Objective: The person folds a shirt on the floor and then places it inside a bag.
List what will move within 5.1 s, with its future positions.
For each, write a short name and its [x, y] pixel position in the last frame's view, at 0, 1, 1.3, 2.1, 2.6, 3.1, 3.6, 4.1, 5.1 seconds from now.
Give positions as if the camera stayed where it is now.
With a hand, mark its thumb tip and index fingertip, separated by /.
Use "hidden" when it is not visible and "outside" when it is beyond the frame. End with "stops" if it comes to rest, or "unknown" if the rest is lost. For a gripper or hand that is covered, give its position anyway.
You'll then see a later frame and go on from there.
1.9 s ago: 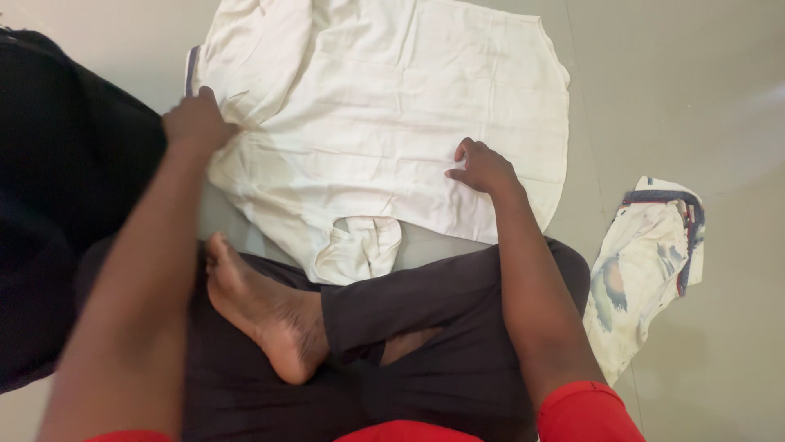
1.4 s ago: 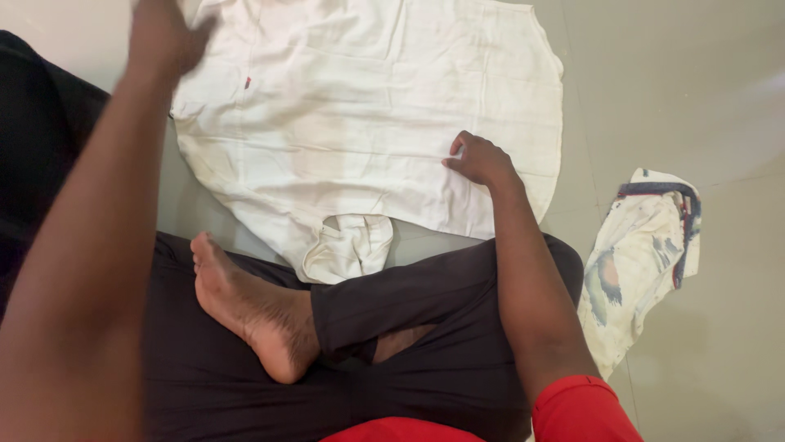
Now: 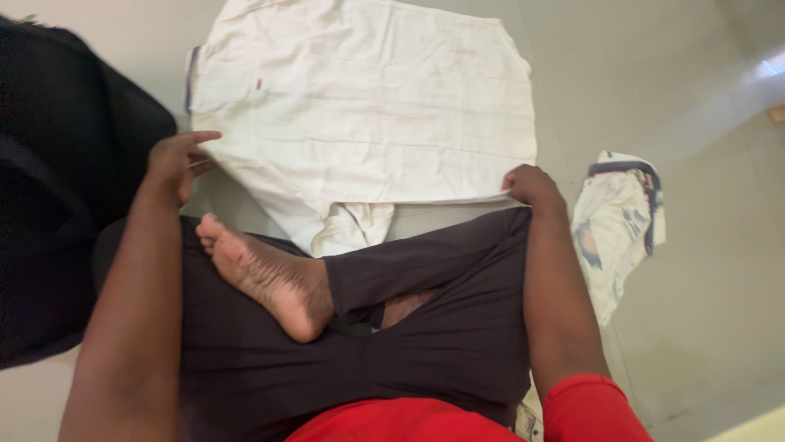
white long-sleeved shirt: [362, 108] [348, 93] [344, 103] [349, 96] [339, 99] [364, 95] [359, 90] stops
left hand: [205, 148]/[214, 134] [195, 101]/[193, 103] [204, 107]/[195, 94] [203, 110]/[196, 116] [188, 122]/[182, 120] [200, 114]/[189, 104] [284, 105]/[269, 67] [281, 120]/[260, 82] [268, 122]/[255, 114]
right hand: [515, 191]/[506, 190] [521, 120]/[524, 113] [418, 175]/[410, 150] [531, 96]/[524, 98] [502, 138]/[514, 134] [525, 130]/[533, 129] [358, 124]/[361, 89] [495, 135]/[509, 106] [450, 138]/[466, 130]

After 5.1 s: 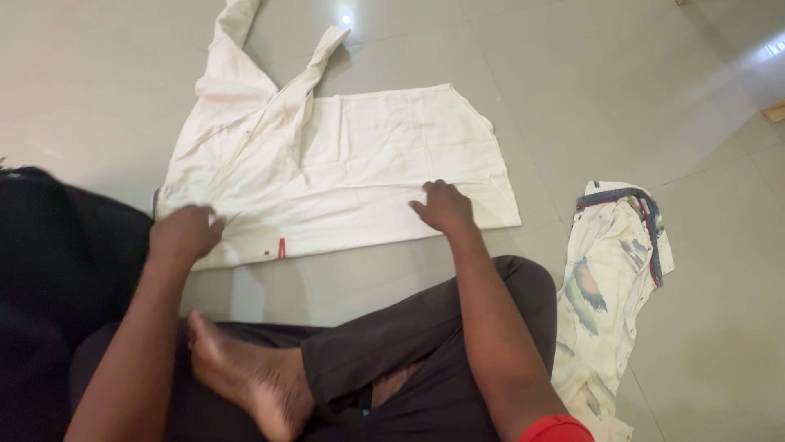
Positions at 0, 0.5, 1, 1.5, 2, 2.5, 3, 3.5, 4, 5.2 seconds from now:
white long-sleeved shirt: [337, 169] [337, 169] [315, 175] [321, 172] [316, 180] [320, 179] [312, 180] [313, 174] stops
left hand: [229, 222]/[218, 215] [314, 83]/[295, 52] [324, 94]/[323, 82] [248, 227]/[241, 212] [219, 234]/[197, 206] [215, 213]/[190, 185] [193, 222]/[192, 217] [219, 240]/[217, 215] [293, 180]/[286, 170] [229, 205]/[188, 198]
right hand: [410, 205]/[427, 193] [383, 202]/[400, 205] [387, 167]/[399, 154] [407, 171]/[405, 156] [432, 174]/[443, 154] [456, 186]/[447, 163] [466, 166]/[457, 152] [465, 194]/[469, 186] [470, 203]/[477, 181] [424, 219]/[438, 197]

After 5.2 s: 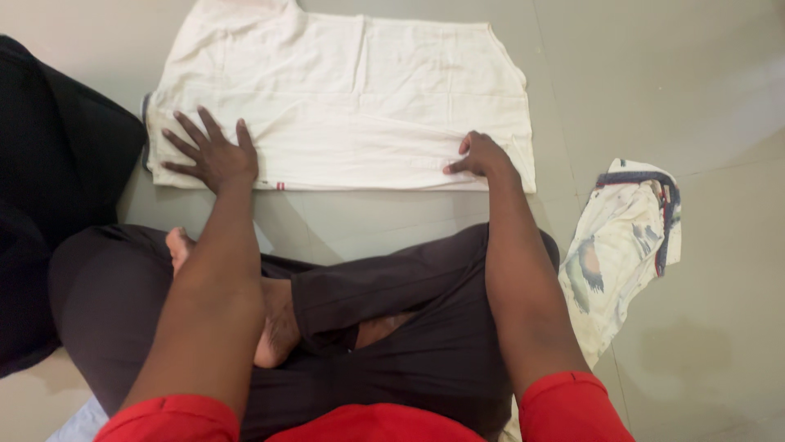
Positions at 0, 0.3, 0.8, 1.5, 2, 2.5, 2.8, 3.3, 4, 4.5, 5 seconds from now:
white long-sleeved shirt: [343, 103] [343, 103] [343, 103] [343, 103] [343, 103] [340, 107] [334, 97] [351, 152] stops
left hand: [244, 120]/[199, 104] [246, 116]/[200, 100] [260, 124]/[210, 111] [312, 136]/[277, 102] [226, 58]/[182, 39] [208, 39]/[182, 36] [189, 21]/[178, 16] [209, 145]/[201, 130] [199, 119]/[170, 105] [200, 122]/[192, 97] [185, 116]/[172, 97]
right hand: [449, 174]/[467, 152] [451, 173]/[469, 150] [452, 171]/[471, 150] [465, 134]/[484, 136] [509, 59]/[527, 43] [490, 65]/[503, 47] [506, 52]/[508, 40] [531, 149]/[521, 141] [519, 135]/[528, 142] [531, 118]/[537, 125] [541, 97]/[541, 96]

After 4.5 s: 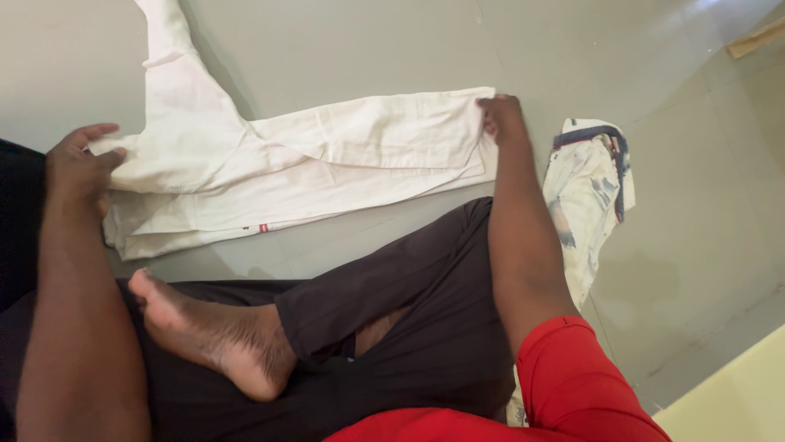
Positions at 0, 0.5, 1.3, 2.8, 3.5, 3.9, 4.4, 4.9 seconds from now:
left hand: [126, 152]/[110, 125] [107, 148]/[85, 128] [141, 179]/[94, 153] [136, 166]/[131, 164] [147, 122]/[100, 95] [152, 144]/[138, 153] [125, 176]/[108, 153] [131, 164]/[103, 127]
right hand: [480, 99]/[486, 105] [487, 78]/[486, 76] [470, 126]/[478, 100] [327, 164]/[325, 131] [501, 107]/[498, 108] [483, 117]/[493, 126] [485, 103]/[488, 104] [480, 91]/[487, 82]

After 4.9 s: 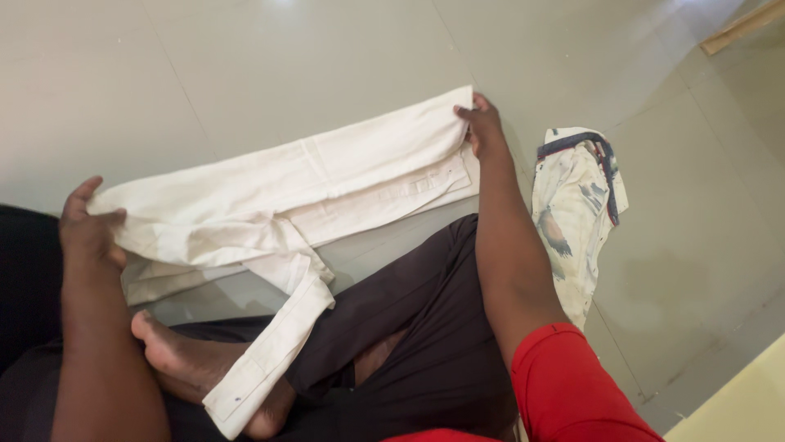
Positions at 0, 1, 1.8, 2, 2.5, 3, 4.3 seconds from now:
white long-sleeved shirt: [297, 194] [303, 180] [279, 175] [279, 175] [279, 175] [278, 169] [291, 186]
left hand: [125, 212]/[97, 180] [132, 205]/[81, 182] [116, 176]/[88, 157] [159, 180]/[120, 154] [155, 180]/[104, 155] [95, 199]/[95, 175] [106, 209]/[97, 205]
right hand: [455, 109]/[462, 99] [451, 130]/[466, 105] [356, 125]/[354, 101] [308, 158]/[300, 125] [443, 90]/[457, 65] [268, 350]/[216, 322] [447, 132]/[448, 111]

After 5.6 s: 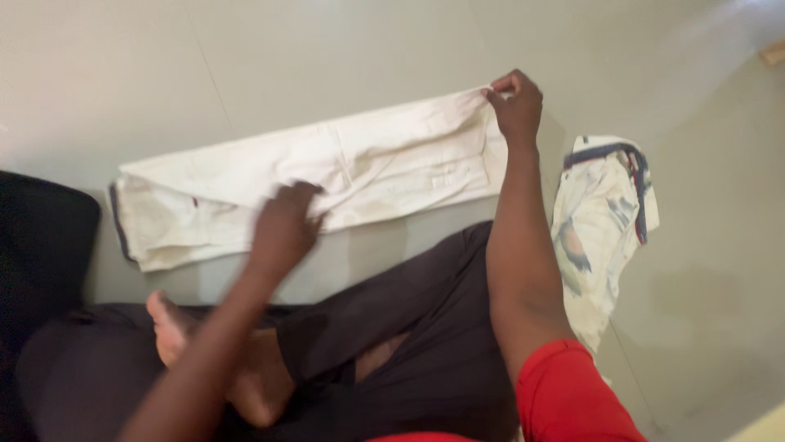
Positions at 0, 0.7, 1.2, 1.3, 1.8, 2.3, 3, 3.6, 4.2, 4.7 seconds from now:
left hand: [320, 217]/[314, 190] [324, 225]/[328, 204] [318, 222]/[319, 212] [317, 222]/[319, 213] [218, 160]/[204, 148] [163, 152]/[153, 147] [183, 150]/[148, 135] [200, 156]/[154, 139] [201, 160]/[148, 144] [266, 153]/[228, 127]
right hand: [486, 90]/[500, 90] [488, 125]/[502, 104] [494, 117]/[493, 103] [494, 118]/[492, 103] [466, 117]/[467, 107] [316, 196]/[323, 183] [313, 182]/[317, 175] [329, 155]/[328, 119] [426, 127]/[428, 96] [392, 120]/[405, 90]

